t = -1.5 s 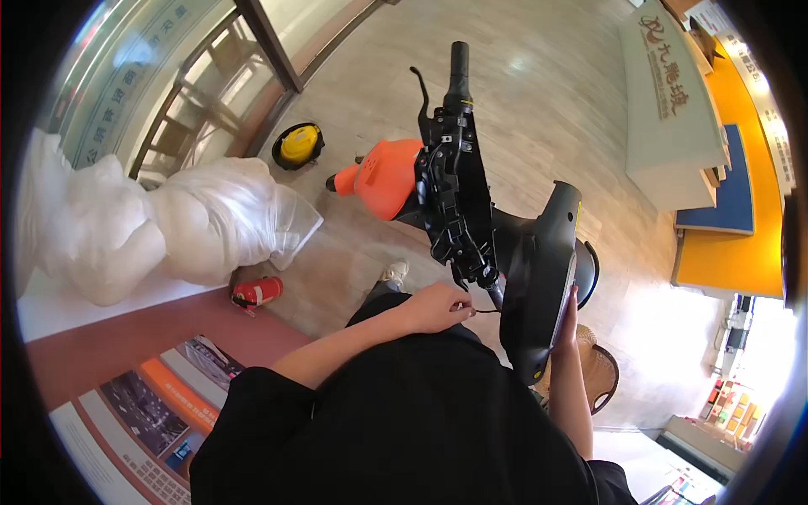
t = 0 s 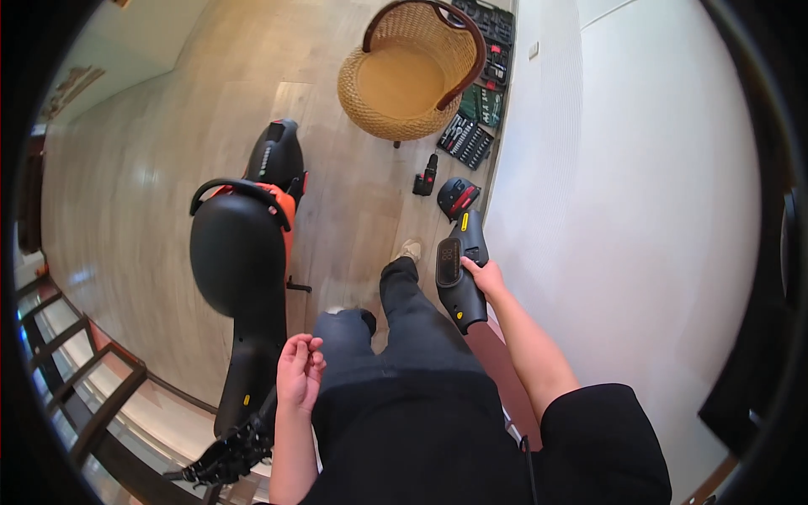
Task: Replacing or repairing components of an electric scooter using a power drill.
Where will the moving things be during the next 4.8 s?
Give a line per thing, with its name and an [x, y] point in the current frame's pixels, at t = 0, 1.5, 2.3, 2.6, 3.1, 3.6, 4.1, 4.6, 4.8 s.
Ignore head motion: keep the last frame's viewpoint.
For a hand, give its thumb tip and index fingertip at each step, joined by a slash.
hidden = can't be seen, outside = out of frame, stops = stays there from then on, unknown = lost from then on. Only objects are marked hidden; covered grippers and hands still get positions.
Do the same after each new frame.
black scooter dashboard cover: [462, 270] [440, 245] [438, 244] [435, 241] [433, 244] [436, 248] [440, 254] stops
small screw: hidden hidden hidden hidden hidden hidden [422, 194] [439, 206] [441, 207]
left hand: [300, 341]/[307, 339] [434, 228]/[436, 229] [412, 224]/[413, 235] [408, 218]/[413, 226] [418, 196]/[415, 197] [416, 201]/[415, 201] [423, 195]/[420, 188] [435, 211]/[438, 203] [438, 211]/[442, 202]
right hand: [462, 258]/[469, 268] [429, 261]/[430, 257] [458, 259]/[450, 249] [455, 255]/[445, 245] [456, 257]/[444, 248] unknown

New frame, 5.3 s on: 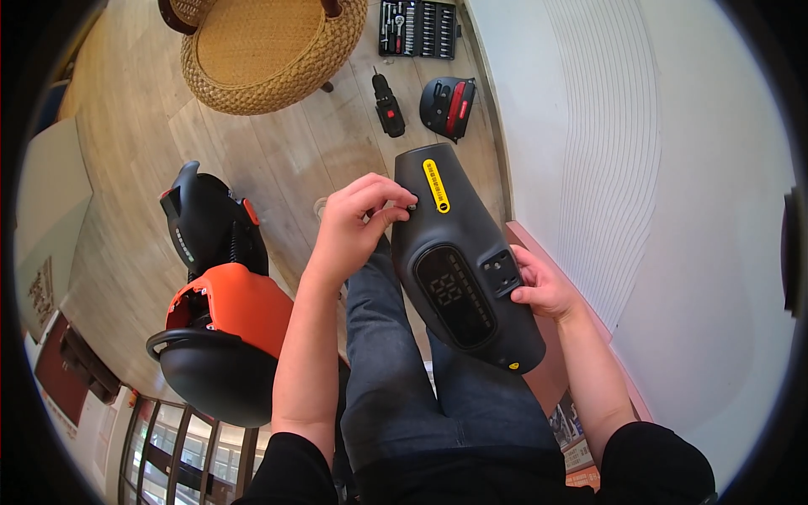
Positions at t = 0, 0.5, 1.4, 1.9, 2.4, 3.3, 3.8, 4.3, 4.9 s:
black scooter dashboard cover: [460, 261] [458, 263] [459, 276] [459, 282] [460, 283] [448, 280] [443, 273] [455, 256] [456, 210]
small screw: [412, 206] [413, 202] [411, 219] [410, 230] hidden hidden hidden hidden hidden
left hand: [405, 214]/[409, 201] [404, 213]/[405, 201] [405, 223]/[399, 213] [402, 232]/[396, 229] [397, 225]/[385, 212] [400, 221]/[402, 209] [389, 220]/[400, 206] [358, 226]/[366, 205] [410, 323]/[399, 317]

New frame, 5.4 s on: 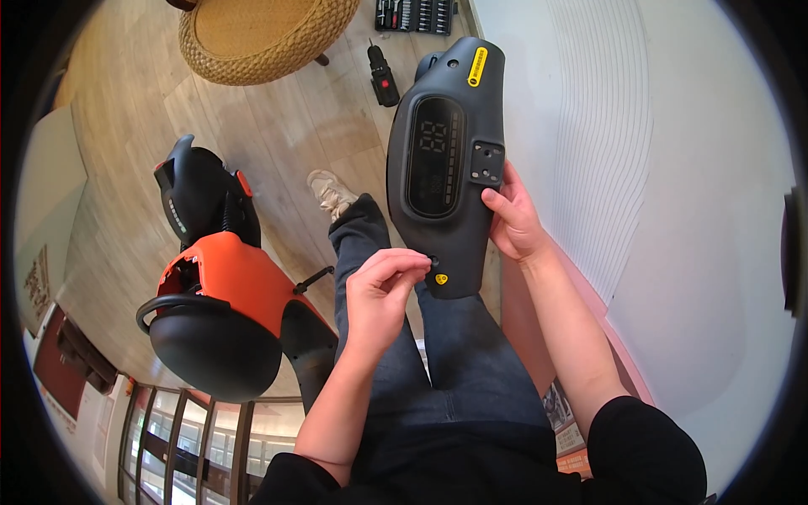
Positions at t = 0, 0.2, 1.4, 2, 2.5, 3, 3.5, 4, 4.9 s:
black scooter dashboard cover: [446, 168] [444, 168] [447, 169] [452, 167] [455, 151] [471, 146] [473, 146] [470, 145] [449, 134]
left hand: [417, 271]/[423, 261] [425, 270]/[416, 255] [429, 264]/[412, 234] [441, 225]/[428, 213] [445, 192]/[430, 185] [463, 193]/[449, 184] [432, 194]/[422, 185] [364, 265]/[351, 251] [380, 288]/[362, 267]
right hand: [485, 189]/[484, 156] [483, 194]/[483, 155] [480, 210]/[487, 164] [473, 189]/[475, 165] [455, 151]/[474, 149] [465, 154]/[489, 145] [470, 160]/[493, 147] [471, 161]/[491, 145] [382, 96]/[403, 83]

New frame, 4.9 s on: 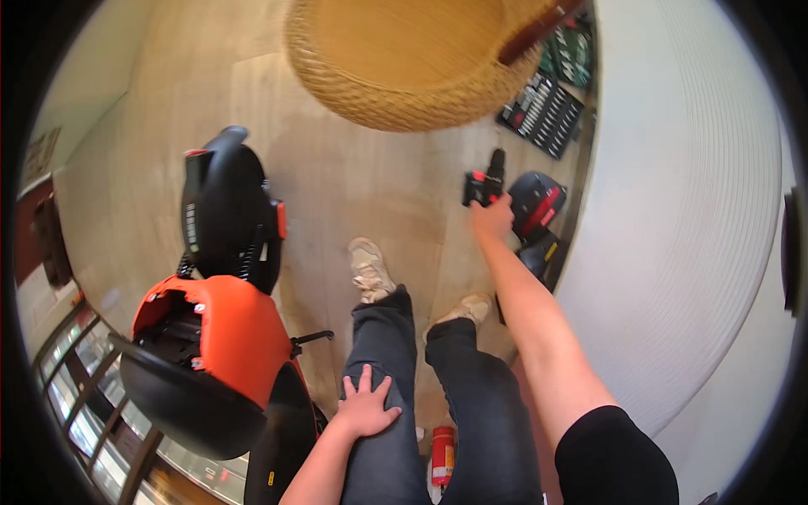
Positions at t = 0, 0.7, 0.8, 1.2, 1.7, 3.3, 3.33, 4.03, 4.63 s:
black and red cordless drill: [487, 184] [485, 372] [423, 500] hidden hidden hidden hidden hidden hidden
left hand: [400, 412]/[384, 378] [402, 434]/[374, 406] [404, 489]/[349, 471] unknown
right hand: [474, 201]/[500, 197] [489, 364]/[516, 345] [449, 458]/[489, 427] unknown

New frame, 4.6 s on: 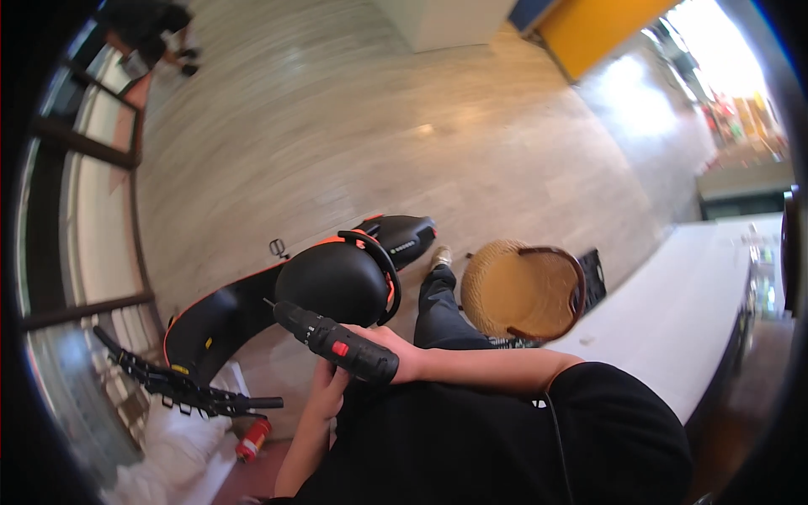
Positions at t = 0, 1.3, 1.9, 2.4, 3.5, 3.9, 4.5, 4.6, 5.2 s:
black and red cordless drill: [341, 346] [371, 189] [353, 178] [249, 82] [78, 171] [72, 192] [60, 222] [59, 230] [61, 251]
left hand: [346, 363]/[349, 338] [387, 196]/[372, 197] [366, 180]/[351, 190] [257, 81]/[260, 85] [80, 166]/[81, 162] [70, 191]/[74, 189] [59, 218]/[62, 219] [59, 224]/[61, 226] [59, 248]/[64, 247]
right hand: [355, 375]/[331, 326] [403, 202]/[393, 204] [388, 181]/[395, 177] [269, 76]/[272, 72] [87, 161]/[70, 170] [78, 185]/[78, 185] [64, 213]/[64, 212] [63, 221]/[63, 219] [64, 241]/[64, 240]

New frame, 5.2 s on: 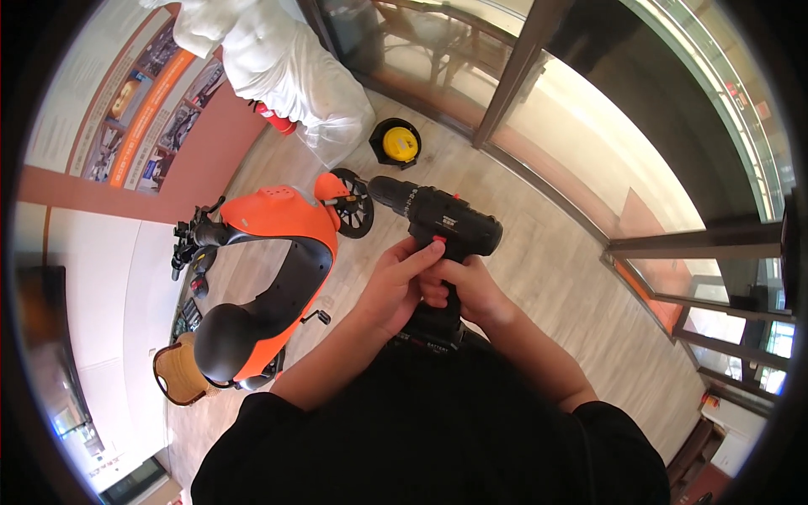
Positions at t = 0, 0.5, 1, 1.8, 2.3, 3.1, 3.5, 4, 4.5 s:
black and red cordless drill: [442, 231] [466, 214] [372, 115] [355, 145] [348, 182] [405, 180] stops
left hand: [434, 246]/[442, 242] [436, 244]/[442, 232] [387, 137]/[391, 132] [366, 142]/[364, 147] [358, 173]/[354, 179] [409, 176]/[406, 182] stops
right hand: [428, 267]/[431, 271] [454, 241]/[457, 245] [381, 139]/[403, 102] [446, 93]/[447, 88] [486, 143]/[491, 136] [428, 157]/[428, 155] [425, 154]/[420, 149] stops

